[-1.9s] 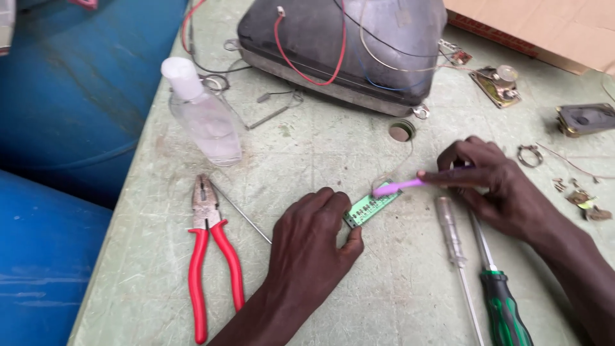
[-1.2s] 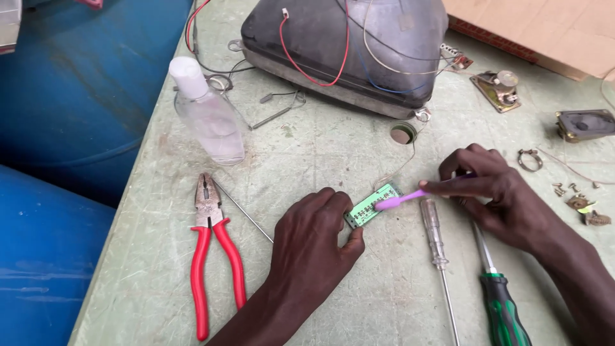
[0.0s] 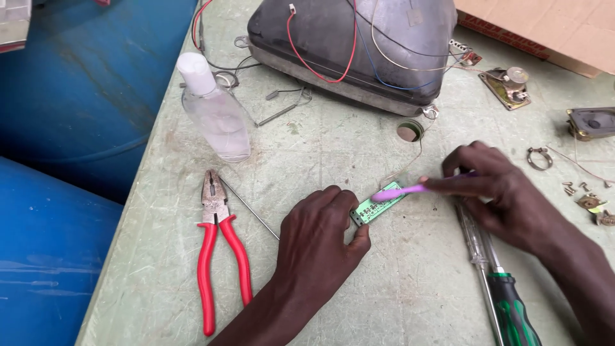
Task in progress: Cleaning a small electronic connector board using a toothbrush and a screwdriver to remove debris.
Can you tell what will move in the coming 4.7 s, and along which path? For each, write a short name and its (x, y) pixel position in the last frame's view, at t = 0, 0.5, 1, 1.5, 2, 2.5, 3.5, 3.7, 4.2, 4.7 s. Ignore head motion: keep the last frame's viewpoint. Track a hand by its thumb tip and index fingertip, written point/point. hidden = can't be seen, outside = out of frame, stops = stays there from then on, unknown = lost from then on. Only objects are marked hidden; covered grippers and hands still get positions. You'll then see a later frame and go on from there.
purple toothbrush: (426, 186) (405, 202) (409, 203) (418, 199) (405, 195) (425, 186) (421, 192) (414, 196) (413, 195) (449, 183)
left hand: (360, 228)/(350, 218) (361, 225)/(349, 217) (358, 226)/(349, 214) (364, 226)/(350, 218) (361, 225)/(347, 210) (362, 227)/(349, 212) (364, 227)/(352, 207) stops
right hand: (457, 188)/(419, 182) (430, 204)/(396, 198) (438, 202)/(400, 200) (457, 198)/(411, 192) (432, 195)/(395, 191) (453, 190)/(417, 182) (452, 194)/(415, 189) (438, 195)/(402, 192) (433, 195)/(402, 189) (482, 186)/(447, 174)

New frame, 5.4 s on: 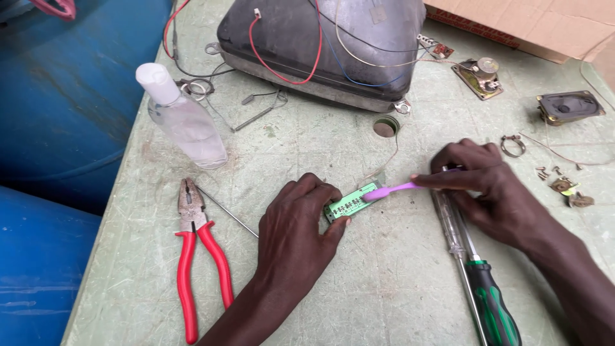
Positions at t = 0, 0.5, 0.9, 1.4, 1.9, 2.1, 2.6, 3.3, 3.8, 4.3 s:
purple toothbrush: (415, 184) (415, 187) (431, 176) (413, 180) (407, 180) (402, 184) (400, 186) (407, 182) (416, 182) (418, 178)
right hand: (445, 186)/(411, 183) (441, 185)/(406, 185) (453, 176)/(422, 171) (450, 180)/(405, 178) (450, 183)/(398, 176) (427, 181)/(390, 181) (428, 185)/(386, 181) (439, 183)/(395, 178) (453, 184)/(409, 176) (446, 182)/(408, 176)

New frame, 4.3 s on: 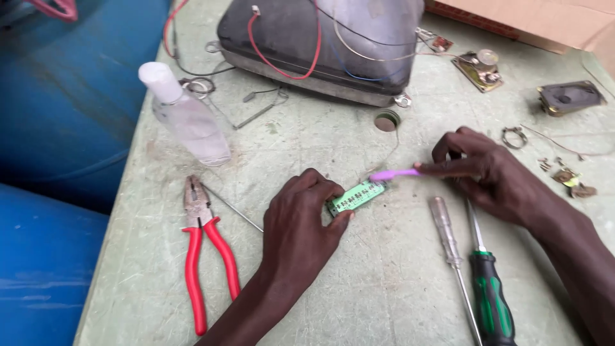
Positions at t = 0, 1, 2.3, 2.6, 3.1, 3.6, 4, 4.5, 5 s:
small green circuit board: (356, 196) (358, 196) (349, 195) (356, 196) (357, 196) (361, 198) (359, 197) (384, 192) (394, 198)
purple toothbrush: (422, 171) (422, 183) (411, 171) (404, 181) (409, 174) (397, 183) (443, 149) (447, 164) (469, 164)
left hand: (348, 216)/(341, 198) (350, 215)/(344, 196) (343, 214)/(338, 196) (349, 216)/(342, 193) (345, 216)/(339, 198) (349, 217)/(341, 200) (344, 219)/(337, 201) (362, 212)/(365, 183) (368, 216)/(370, 182)
right hand: (450, 175)/(412, 169) (455, 183)/(411, 179) (454, 172)/(403, 165) (444, 184)/(393, 174) (439, 175)/(399, 169) (438, 185)/(385, 180) (451, 158)/(434, 136) (421, 186)/(411, 199) (441, 196)/(440, 214)

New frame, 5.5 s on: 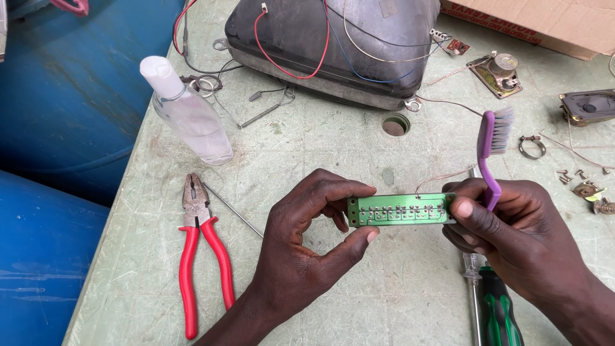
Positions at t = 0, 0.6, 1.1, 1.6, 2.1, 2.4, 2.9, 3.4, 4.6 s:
left hand: (373, 230)/(374, 194) (373, 230)/(374, 194) (371, 227)/(373, 194) (371, 228)/(373, 193) (372, 228)/(375, 195) (370, 226)/(374, 195) (370, 226)/(373, 198) (373, 229)/(370, 194) (364, 213)/(365, 229)
right hand: (456, 208)/(452, 228) (462, 201)/(475, 234) (462, 199)/(477, 238) (460, 201)/(474, 235) (460, 200)/(467, 236) (459, 201)/(454, 233) (458, 201)/(459, 233) (458, 200)/(457, 232) (437, 204)/(437, 208)

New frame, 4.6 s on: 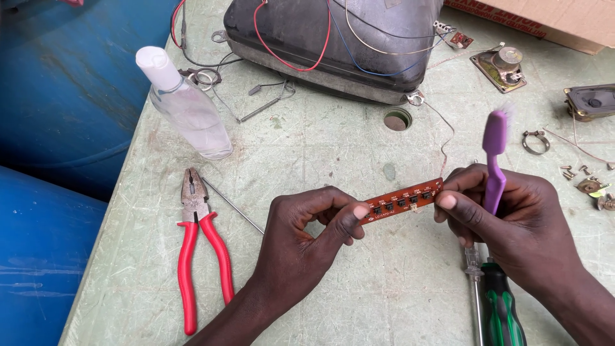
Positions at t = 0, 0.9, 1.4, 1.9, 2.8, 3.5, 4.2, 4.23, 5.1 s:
small green circuit board: (401, 201) (401, 203) (362, 198) (358, 197) (361, 194) (357, 195) (362, 191) (358, 193) (360, 197)
purple toothbrush: (495, 172) (489, 174) (433, 191) (417, 186) (397, 191) (500, 179) (485, 156) stops
clear-handled screwdriver: (474, 272) (474, 272) (474, 272) (474, 272) (474, 272) (474, 272) (474, 272) (474, 272) (466, 255)
left hand: (366, 209)/(367, 225) (379, 232)/(380, 198) (347, 218)/(338, 200) (340, 212)/(334, 188) (338, 209)/(334, 188) (334, 214)/(331, 189) (365, 215)/(340, 204) (362, 215)/(339, 205) (338, 212)/(327, 206)
right hand: (440, 200)/(440, 204) (440, 200)/(429, 179) (443, 193)/(426, 197) (449, 190)/(416, 180) (436, 193)/(389, 184) (508, 174)/(515, 193) (364, 230)/(359, 222) (354, 232)/(351, 223) (464, 247)/(467, 258)

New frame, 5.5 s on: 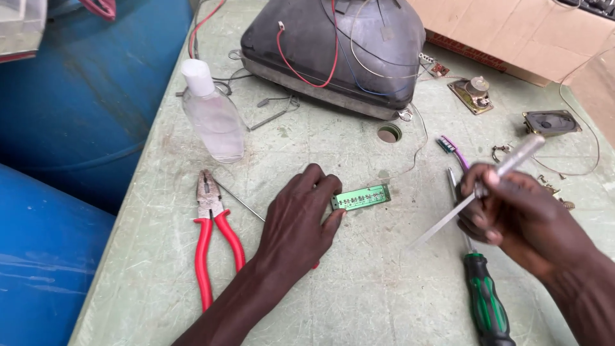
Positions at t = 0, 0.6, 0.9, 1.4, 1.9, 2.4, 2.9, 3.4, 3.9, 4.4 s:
clear-handled screwdriver: (478, 192) (462, 174) (450, 186) (452, 183) (447, 186) stops
left hand: (341, 213)/(336, 197) (334, 202)/(337, 185) (336, 199)/(342, 184) (337, 204)/(341, 187) stops
right hand: (485, 181)/(466, 194) (425, 187)/(424, 186) (413, 199)/(407, 196) (418, 192)/(409, 194) (411, 195)/(402, 195) (410, 195)/(401, 196) (409, 191)/(398, 195) stops

